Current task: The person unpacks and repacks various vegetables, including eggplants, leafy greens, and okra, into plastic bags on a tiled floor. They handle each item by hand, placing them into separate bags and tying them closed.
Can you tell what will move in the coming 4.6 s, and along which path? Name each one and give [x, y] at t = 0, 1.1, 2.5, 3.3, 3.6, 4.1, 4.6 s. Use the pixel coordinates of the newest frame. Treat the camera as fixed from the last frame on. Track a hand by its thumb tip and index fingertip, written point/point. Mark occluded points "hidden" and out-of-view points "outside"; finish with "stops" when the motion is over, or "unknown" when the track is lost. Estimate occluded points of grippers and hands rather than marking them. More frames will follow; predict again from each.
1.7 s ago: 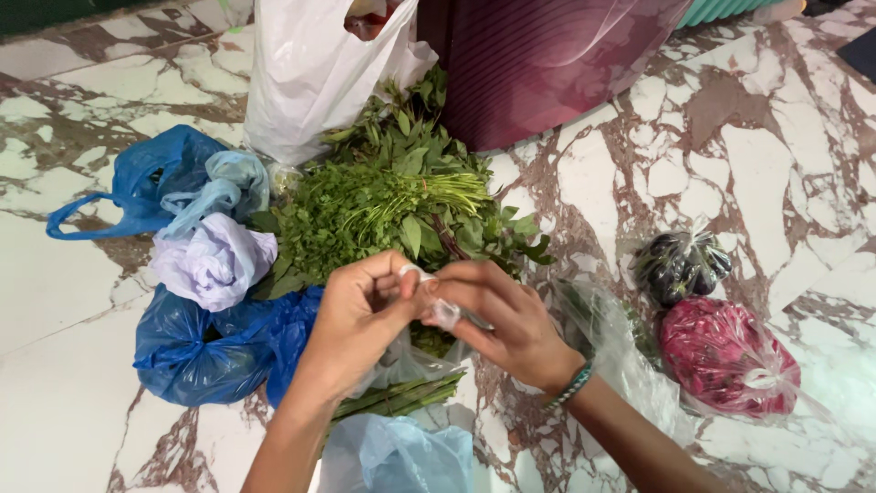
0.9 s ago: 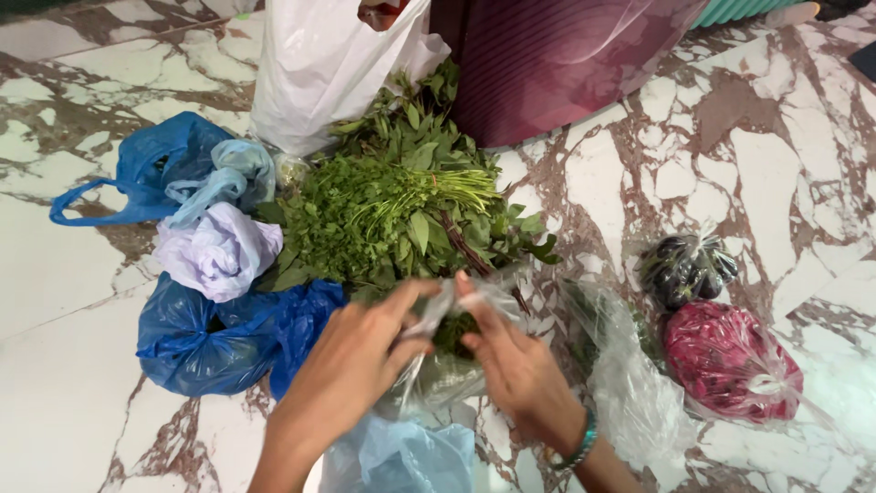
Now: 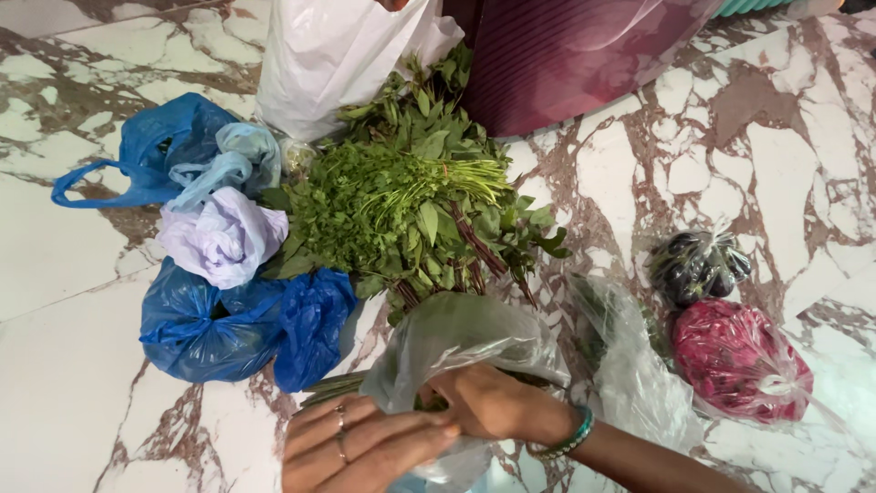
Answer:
clear plastic bag: [458, 349] [417, 376] [391, 363] [369, 356] [406, 304] [403, 353] [383, 367]
small bunch of leafy herbs: [452, 353] [457, 369] [399, 369] [398, 353] [406, 297] [405, 341] [386, 364]
left hand: [423, 454]/[435, 428] outside/[338, 468] [405, 448]/[353, 381] [320, 244]/[305, 233] [467, 315]/[473, 247] [421, 406]/[403, 267] [350, 382]/[349, 282]
right hand: [440, 423]/[438, 399] [525, 345]/[488, 313] [395, 410]/[396, 403] [543, 436]/[537, 430] [443, 489]/[381, 472] [413, 309]/[405, 295] [384, 308]/[374, 299]

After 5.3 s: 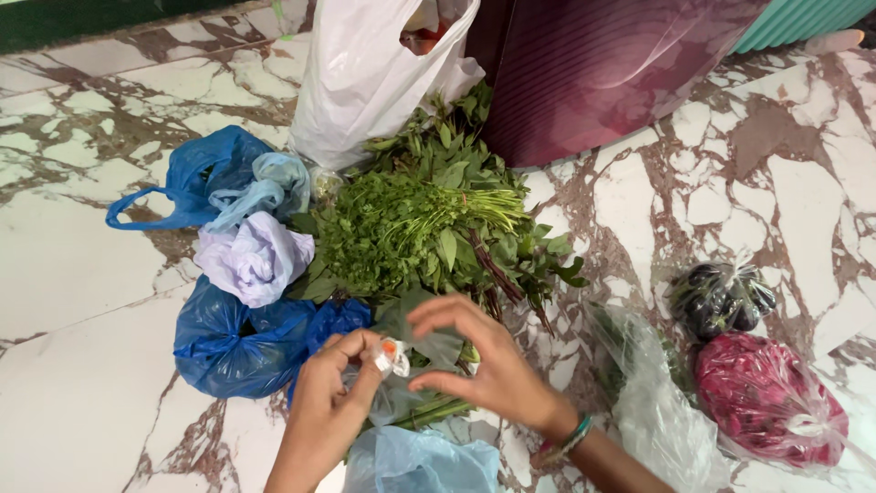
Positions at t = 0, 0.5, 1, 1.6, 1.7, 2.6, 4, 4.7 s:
clear plastic bag: [404, 363] [391, 360] [393, 373] [375, 397] [374, 400] [457, 426] [440, 397] [433, 393]
small bunch of leafy herbs: [411, 349] [396, 349] [398, 365] [379, 388] [375, 394] [464, 436] [439, 409] [432, 405]
left hand: [382, 357]/[386, 357] [352, 312]/[370, 334] [331, 274]/[344, 295] [353, 321]/[369, 333] [365, 330]/[340, 362] [423, 363]/[428, 355] [428, 355]/[423, 343] [412, 346]/[415, 338]
right hand: [416, 391]/[416, 336] [424, 390]/[423, 380] [442, 441]/[448, 440] [412, 386]/[441, 392] [408, 403]/[423, 389] [444, 391]/[435, 381] [448, 350]/[451, 336] [449, 346]/[455, 329]

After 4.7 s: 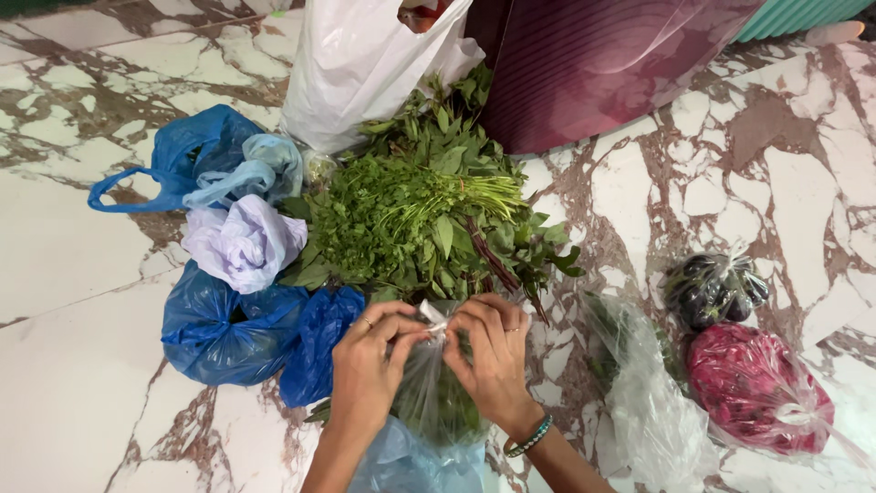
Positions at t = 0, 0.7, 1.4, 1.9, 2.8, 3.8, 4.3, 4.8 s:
clear plastic bag: [438, 386] [461, 370] [758, 305] [726, 316] [698, 322] stops
small bunch of leafy herbs: [438, 400] [466, 386] [733, 297] [698, 307] [672, 316] stops
empty dark blue plastic bag: [318, 342] [318, 342] [318, 342] [318, 342] [318, 342] [393, 376] [406, 341] [383, 363]
left hand: [414, 338]/[417, 329] [441, 355]/[426, 320] [502, 348]/[476, 295] [478, 334]/[462, 297] [341, 377]/[321, 352] [345, 354]/[371, 347] [372, 381]/[316, 330] [374, 361]/[367, 356]
right hand: [451, 338]/[458, 320] [450, 340]/[459, 295] [837, 338]/[825, 327] [784, 349]/[848, 353] [475, 319]/[481, 299] [404, 384]/[404, 323] [446, 335]/[432, 334] [409, 362]/[419, 324]

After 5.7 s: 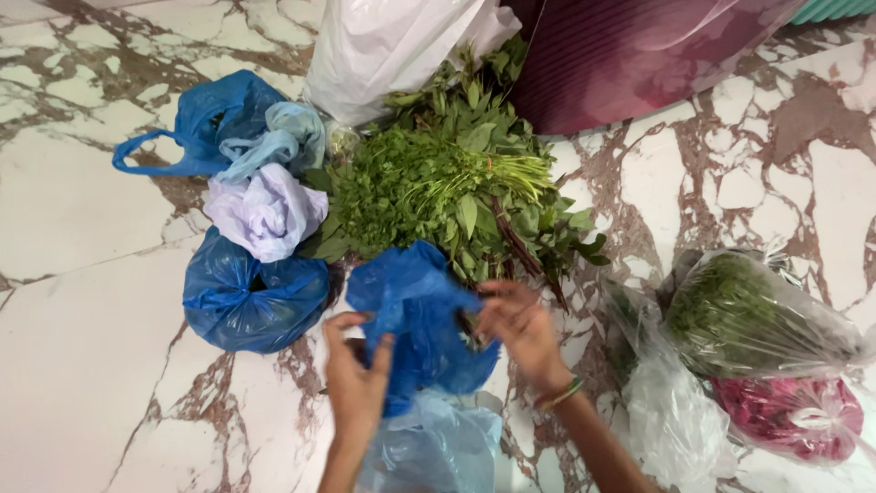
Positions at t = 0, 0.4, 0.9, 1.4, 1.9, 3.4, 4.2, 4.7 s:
empty dark blue plastic bag: [418, 322] [398, 326] [364, 364] [330, 356] [310, 352] [301, 347] [353, 333] [404, 340]
bundle of long green pods: [426, 357] [426, 357] [426, 357] [426, 357] [416, 374] [540, 385] stops
pale blue plastic bag: [435, 446] [435, 446] [435, 446] [435, 446] [435, 446] [427, 426] [502, 461] [502, 461]
clear plastic bag: hidden hidden hidden hidden hidden outside [390, 477] [460, 424]
left hand: [386, 340]/[361, 324] [379, 336]/[362, 334] [383, 404]/[362, 382] [306, 391]/[308, 361] [330, 383]/[312, 346] [336, 368]/[288, 348] [412, 368]/[379, 319] [430, 392]/[437, 351]
right hand: [480, 317]/[479, 291] [468, 349]/[470, 339] [397, 390]/[398, 345] [454, 343]/[444, 337] [438, 382]/[422, 352] [444, 450]/[415, 379] outside/[380, 471] [487, 377]/[473, 361]

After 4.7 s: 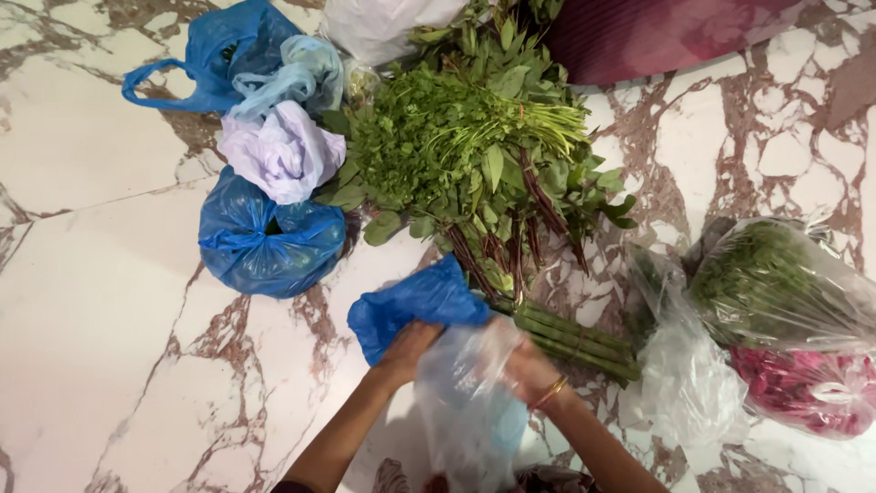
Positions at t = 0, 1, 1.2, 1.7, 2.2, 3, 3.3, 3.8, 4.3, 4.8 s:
empty dark blue plastic bag: [411, 304] [424, 421] stops
clear plastic bag: [465, 390] [462, 240] [460, 228] [450, 231] [429, 249] [405, 266] [392, 273] [391, 265] [394, 244] [376, 207]
bunch of coriander: [463, 130] [463, 130] [463, 130] [463, 130] [463, 130] [463, 130] [463, 130] [443, 119] [575, 160] [475, 303]
left hand: [435, 357]/[444, 317] [435, 331]/[379, 276] [428, 328]/[385, 189] [349, 246]/[316, 221] [314, 287]/[311, 288] [394, 327]/[441, 235] [371, 302]/[404, 213] [379, 286]/[383, 202] [420, 255]/[438, 188] [434, 255]/[446, 215]
right hand: [496, 345]/[482, 329] [537, 233]/[519, 223] [533, 215]/[516, 207] [576, 176]/[586, 154] [520, 239]/[521, 238] [435, 337]/[417, 264] [477, 164]/[470, 151] [497, 149]/[497, 90] [620, 212]/[598, 213] [529, 289]/[504, 274]

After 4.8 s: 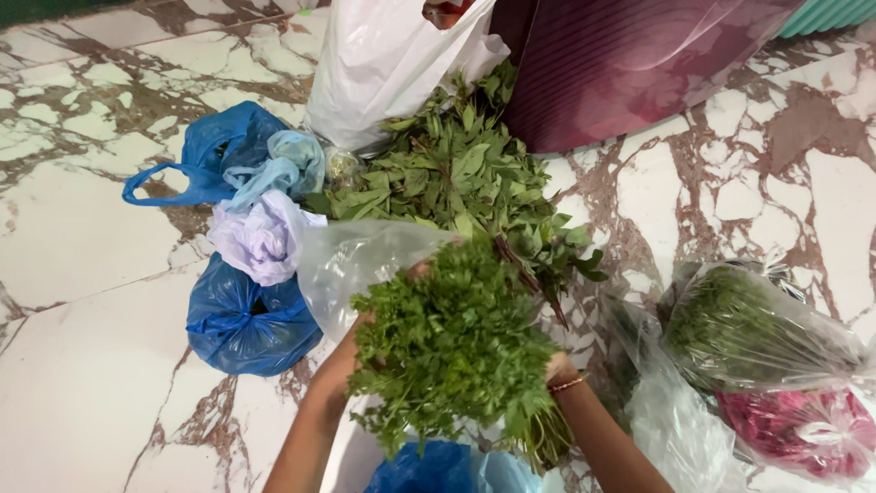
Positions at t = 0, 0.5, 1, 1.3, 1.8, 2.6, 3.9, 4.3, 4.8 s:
clear plastic bag: [363, 267] [402, 227] [406, 254] [441, 240] [367, 290] [431, 278] [432, 283] [448, 380] [432, 353]
bunch of coriander: [458, 349] [471, 369] [484, 324] [469, 280] [373, 286] [412, 262] [481, 321] [560, 427] [440, 374]
left hand: [412, 305]/[423, 270] [405, 352]/[510, 296] [414, 363]/[475, 289] [472, 383]/[534, 326] [502, 355]/[565, 303] [532, 365]/[558, 324] [520, 329]/[529, 283] [518, 347]/[498, 346] [427, 260]/[429, 273]
right hand: [512, 333]/[489, 321] [501, 332]/[481, 331] [510, 320]/[493, 313] [479, 292]/[462, 284] [469, 325]/[463, 302] [431, 298]/[426, 271] [492, 332]/[502, 349] [533, 401]/[566, 311] [494, 357]/[491, 345]

